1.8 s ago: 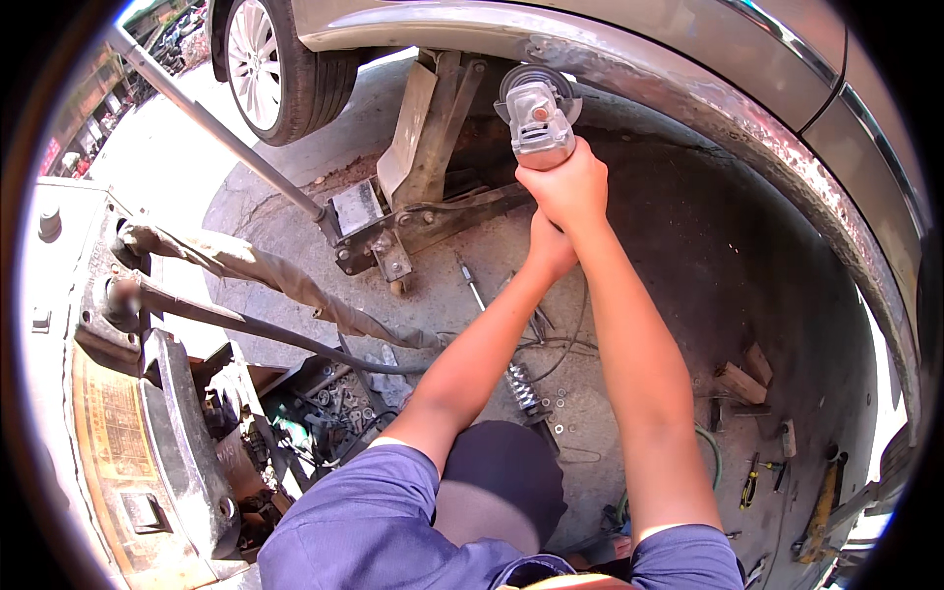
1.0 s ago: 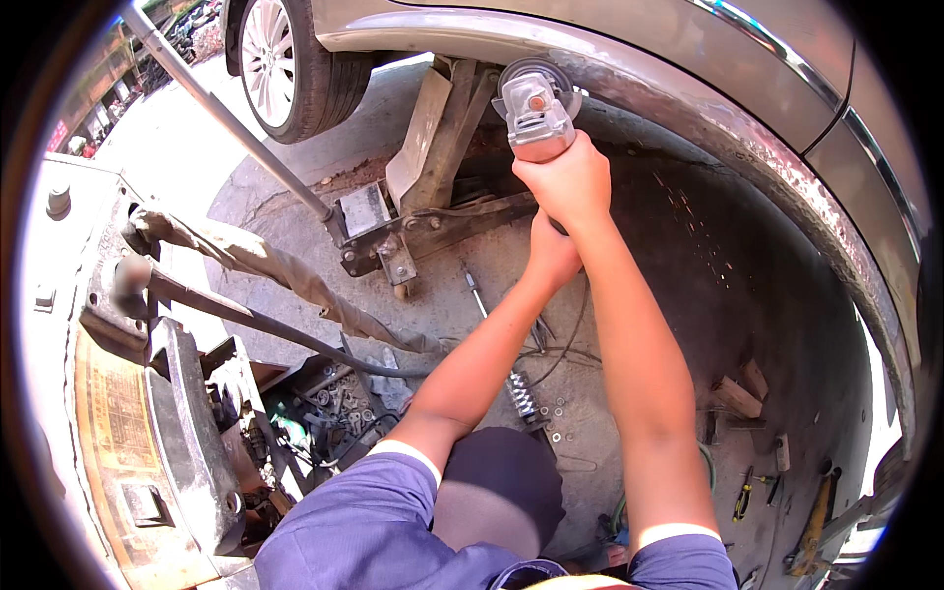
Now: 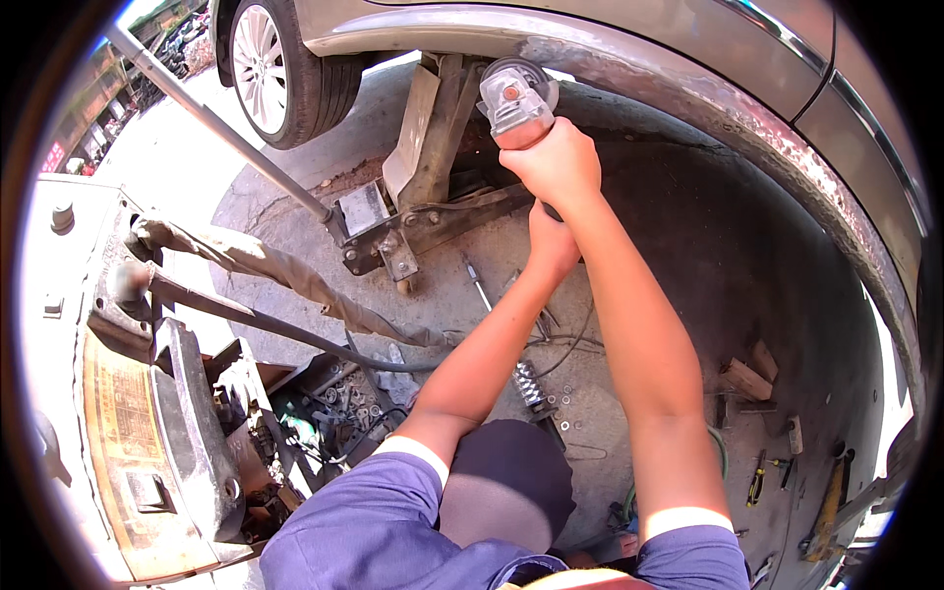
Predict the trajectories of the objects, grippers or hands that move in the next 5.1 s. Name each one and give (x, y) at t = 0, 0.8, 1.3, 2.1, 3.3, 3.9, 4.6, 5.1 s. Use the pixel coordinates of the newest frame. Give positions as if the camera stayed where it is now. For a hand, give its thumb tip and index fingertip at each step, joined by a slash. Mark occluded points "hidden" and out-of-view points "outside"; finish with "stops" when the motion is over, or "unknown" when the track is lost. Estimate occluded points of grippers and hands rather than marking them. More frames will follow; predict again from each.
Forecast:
orange and grey angle grinder: (524, 128) (537, 128) (532, 129) (592, 151) (682, 246) (668, 264) (682, 241) (722, 254)
left hand: (604, 208)/(577, 184) (614, 209)/(585, 185) (615, 210)/(596, 190) (637, 231)/(618, 200) (726, 375)/(690, 322) (723, 403)/(673, 359) (748, 385)/(673, 333) (773, 373)/(696, 328)
right hand: (510, 157)/(547, 146) (522, 157)/(556, 145) (516, 157)/(554, 143) (564, 164)/(600, 153) (676, 229)/(700, 234) (667, 229)/(698, 245) (681, 204)/(710, 233) (700, 224)/(723, 249)

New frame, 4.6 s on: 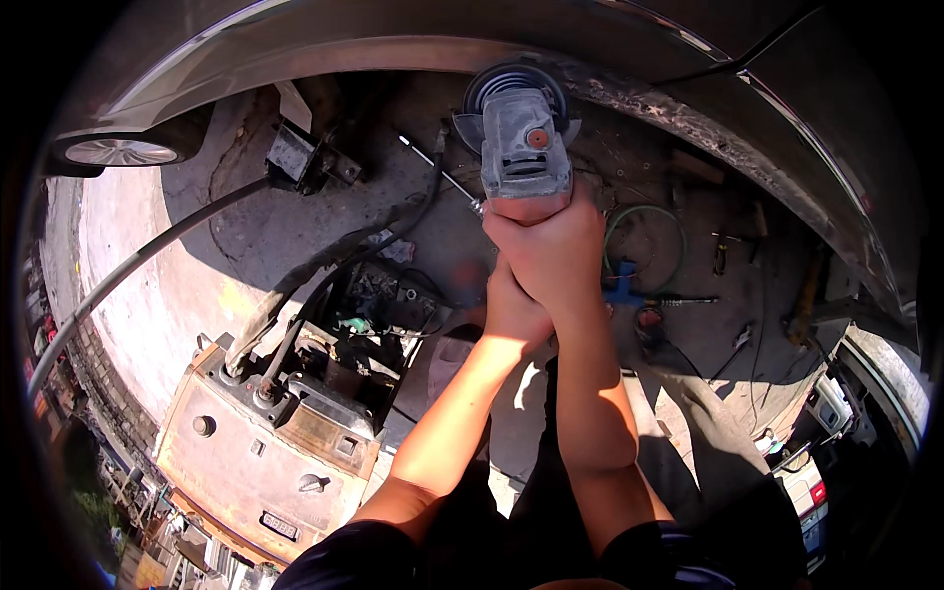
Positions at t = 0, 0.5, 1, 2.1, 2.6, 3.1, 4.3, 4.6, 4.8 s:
orange and grey angle grinder: (527, 186) (561, 195) (562, 191) (528, 200) (591, 223) (634, 219) (590, 197) (591, 198) (612, 196)
left hand: (586, 287)/(541, 233) (595, 293)/(551, 240) (576, 284)/(532, 244) (584, 291)/(547, 241) (615, 321)/(572, 261) (637, 315)/(603, 266) (623, 311)/(571, 261) (612, 313)/(573, 268) (614, 312)/(574, 271)
right hand: (500, 206)/(546, 184) (520, 211)/(562, 192) (522, 212)/(554, 187) (503, 224)/(549, 204) (560, 235)/(596, 220) (601, 229)/(638, 222) (561, 218)/(590, 209) (566, 220)/(591, 216) (581, 215)/(596, 212)

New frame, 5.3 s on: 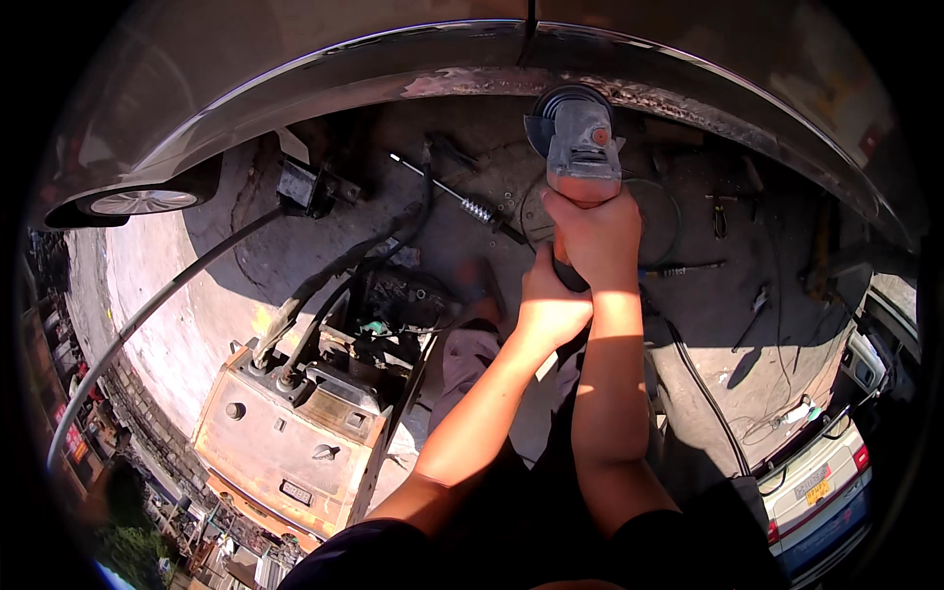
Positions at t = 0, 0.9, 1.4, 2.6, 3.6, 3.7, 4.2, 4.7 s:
orange and grey angle grinder: (583, 178) (589, 177) (612, 177) (608, 176) (571, 180) (606, 178) (583, 205) (630, 180)
left hand: (606, 280)/(560, 248) (638, 280)/(593, 241) (644, 281)/(596, 244) (637, 286)/(588, 252) (606, 279)/(576, 253) (625, 282)/(585, 252) (616, 299)/(590, 270) (653, 286)/(612, 247)
right hand: (541, 194)/(565, 188) (569, 199)/(600, 186) (582, 197)/(609, 186) (573, 192)/(589, 201) (539, 203)/(569, 196) (572, 194)/(594, 194) (560, 228)/(584, 219) (611, 198)/(631, 196)

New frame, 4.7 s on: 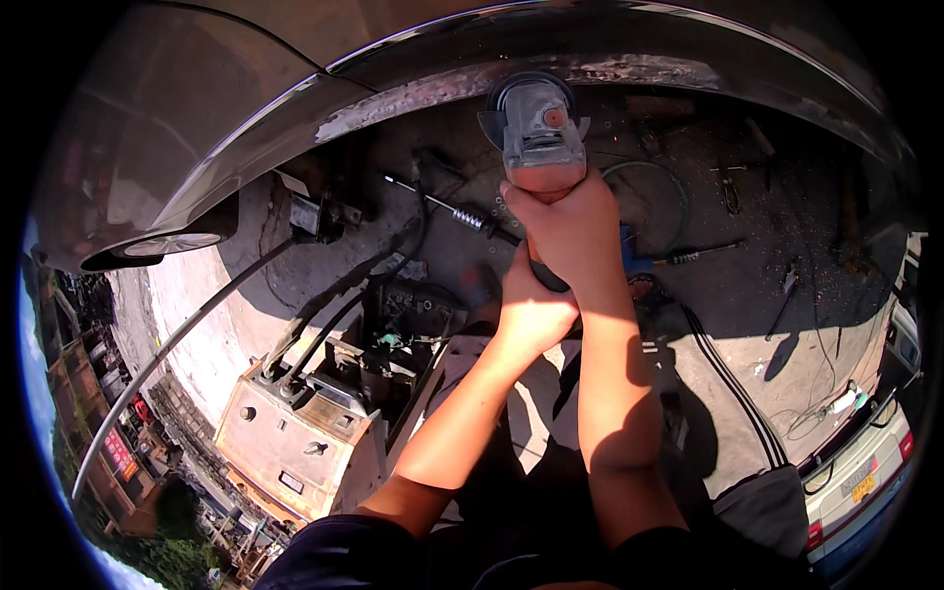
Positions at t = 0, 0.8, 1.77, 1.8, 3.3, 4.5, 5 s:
orange and grey angle grinder: (544, 164) (490, 163) (537, 162) (551, 158) (547, 156) (574, 162) (628, 153)
left hand: (597, 276)/(553, 239) (560, 263)/(533, 241) (583, 276)/(547, 240) (583, 276)/(548, 240) (580, 275)/(540, 241) (626, 276)/(584, 236) (647, 269)/(601, 225)
right hand: (507, 190)/(547, 181) (458, 200)/(505, 185) (503, 183)/(544, 175) (507, 179)/(547, 171) (504, 176)/(540, 170) (546, 186)/(582, 173) (596, 171)/(624, 164)

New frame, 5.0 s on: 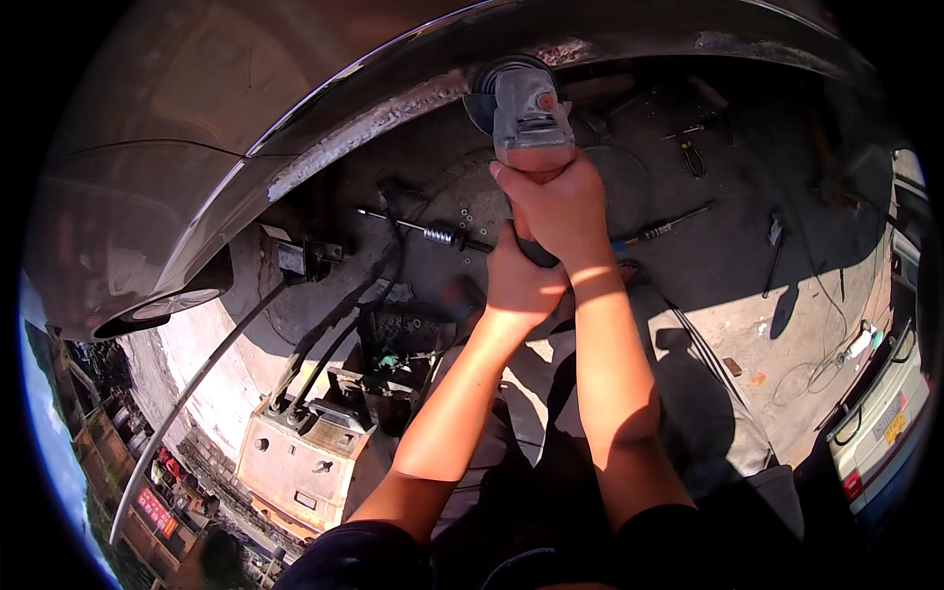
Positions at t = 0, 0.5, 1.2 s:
orange and grey angle grinder: (534, 146) (530, 147) (579, 159)
right hand: (495, 173)/(531, 158) (490, 169)/(513, 163) (536, 179)/(551, 172)

